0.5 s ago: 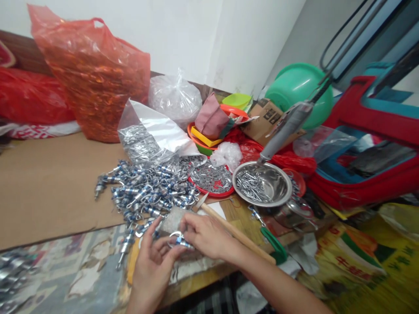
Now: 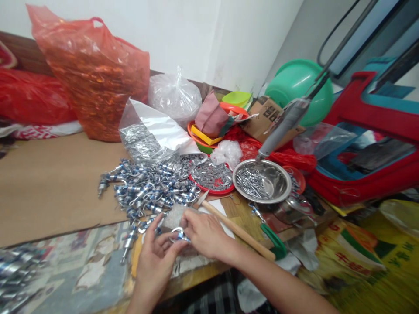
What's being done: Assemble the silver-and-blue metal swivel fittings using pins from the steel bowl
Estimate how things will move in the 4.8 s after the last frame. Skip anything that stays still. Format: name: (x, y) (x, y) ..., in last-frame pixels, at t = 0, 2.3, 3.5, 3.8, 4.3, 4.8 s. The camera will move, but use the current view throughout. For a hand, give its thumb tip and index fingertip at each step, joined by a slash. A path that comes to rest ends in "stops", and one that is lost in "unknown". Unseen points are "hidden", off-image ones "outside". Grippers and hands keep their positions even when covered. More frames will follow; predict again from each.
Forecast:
right hand: (189, 229)/(184, 227) (208, 181)/(206, 180) (183, 232)/(177, 235) (187, 239)/(182, 229) (194, 246)/(186, 242) (196, 256)/(186, 250)

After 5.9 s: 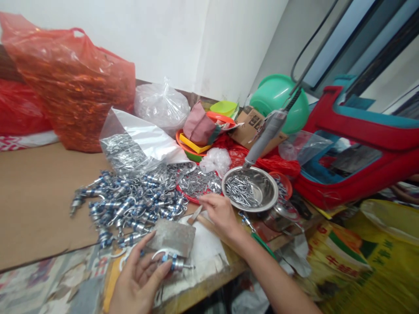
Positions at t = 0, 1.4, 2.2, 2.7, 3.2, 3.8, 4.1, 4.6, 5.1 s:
wooden-handled hammer: (224, 239) (217, 234) (213, 251) (218, 237) (226, 245) stops
silver-and-blue swivel fitting: (174, 261) (171, 260) (172, 262) (173, 259) (175, 268) (167, 260) (164, 261) (167, 266) (166, 259)
left hand: (171, 259)/(153, 234) (171, 258)/(149, 232) (172, 258)/(148, 233) (171, 256)/(158, 237) (168, 266)/(168, 263) (166, 260)/(158, 241) (164, 262)/(167, 254) (163, 262)/(165, 269) (167, 260)/(157, 236)
right hand: (204, 205)/(197, 203) (199, 228)/(195, 220) (217, 259)/(198, 243) (215, 240)/(208, 221) (202, 192)/(201, 190) (173, 247)/(171, 247) (168, 259)/(168, 260) (185, 267)/(170, 267) (188, 214)/(187, 218)

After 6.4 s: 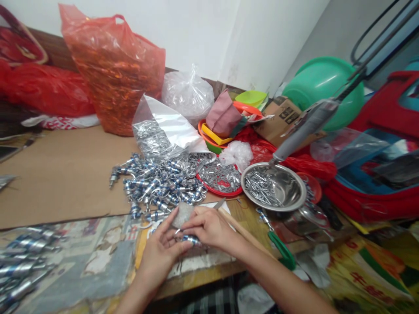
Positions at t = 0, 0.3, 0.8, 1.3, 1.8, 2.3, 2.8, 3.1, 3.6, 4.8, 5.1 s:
wooden-handled hammer: (247, 235) (242, 231) (238, 245) (244, 234) stops
left hand: (193, 240)/(175, 211) (192, 239)/(176, 210) (194, 239)/(175, 208) (189, 239)/(188, 235) (179, 240)/(184, 237) (181, 239)/(175, 218) (182, 245)/(187, 243) (184, 238)/(187, 240) (184, 237)/(186, 240) (190, 237)/(174, 215) (189, 235)/(174, 213)
right hand: (181, 232)/(179, 230) (225, 215)/(225, 204) (228, 241)/(214, 221) (231, 227)/(227, 212) (213, 180)/(214, 175) (201, 204)/(199, 203) (189, 246)/(188, 243) (203, 258)/(186, 255) (194, 253)/(187, 247) (221, 181)/(219, 181) (203, 217)/(198, 220)

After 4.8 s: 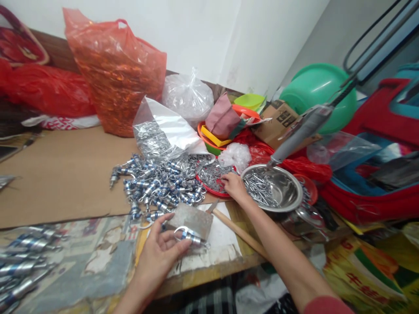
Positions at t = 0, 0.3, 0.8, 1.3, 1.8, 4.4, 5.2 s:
silver-and-blue swivel fitting: hidden hidden hidden hidden hidden (137, 216) (181, 229)
left hand: (191, 236)/(174, 215) (190, 234)/(175, 213) (190, 236)/(174, 214) (190, 234)/(175, 213) (190, 234)/(175, 213) (145, 220)/(136, 206) (185, 230)/(183, 209)
right hand: (221, 182)/(218, 182) (203, 217)/(198, 220) (199, 229)/(194, 232) (190, 227)/(191, 230) (190, 232)/(192, 230) (216, 182)/(213, 182) (189, 223)/(186, 216)

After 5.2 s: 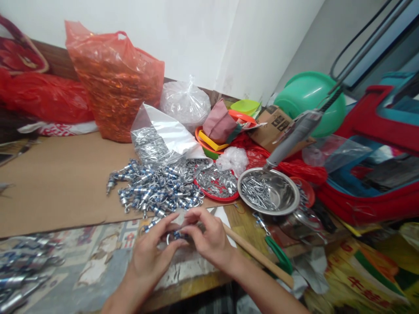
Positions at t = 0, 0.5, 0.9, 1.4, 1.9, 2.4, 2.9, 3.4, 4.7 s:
silver-and-blue swivel fitting: (178, 235) (180, 240) (181, 247) (181, 252) (187, 251) (189, 246) (188, 245) (185, 247) (188, 258)
small silver metal pin: hidden hidden hidden hidden hidden hidden (207, 206) (188, 222) (190, 224)
left hand: (183, 237)/(180, 215) (183, 245)/(185, 238) (185, 247)/(185, 244) (181, 240)/(180, 249) (189, 251)/(183, 233) (193, 243)/(174, 218) (193, 244)/(172, 220) (186, 248)/(169, 220) (180, 261)/(176, 227)
right hand: (186, 230)/(183, 222) (185, 238)/(196, 226) (189, 241)/(199, 235) (192, 271)/(179, 267) (190, 262)/(184, 253) (217, 190)/(211, 190) (207, 205)/(206, 206) (192, 221)/(189, 220) (200, 261)/(188, 261)

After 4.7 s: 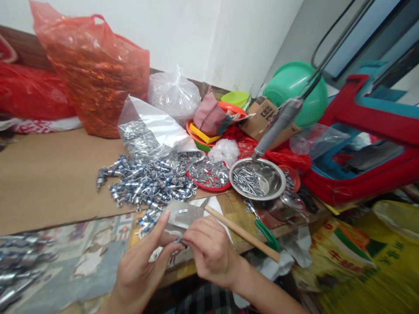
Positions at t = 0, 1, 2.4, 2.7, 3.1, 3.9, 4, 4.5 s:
wooden-handled hammer: (237, 229) (237, 229) (237, 229) (237, 229) (230, 223) (230, 224) stops
silver-and-blue swivel fitting: (181, 242) (182, 239) (177, 230) (180, 229) (179, 229) (184, 233) (182, 234) (176, 237)
left hand: (174, 245)/(167, 213) (184, 238)/(161, 212) (180, 231)/(153, 211) (181, 229)/(155, 210) (181, 229)/(155, 210) (179, 229)/(179, 231) (176, 229)/(178, 234) (170, 236)/(172, 231)
right hand: (192, 243)/(182, 245) (182, 231)/(187, 217) (172, 225)/(171, 223) (206, 208)/(202, 206) (226, 222)/(224, 216) (226, 222)/(222, 211) (222, 218)/(217, 212) (208, 178)/(209, 174)

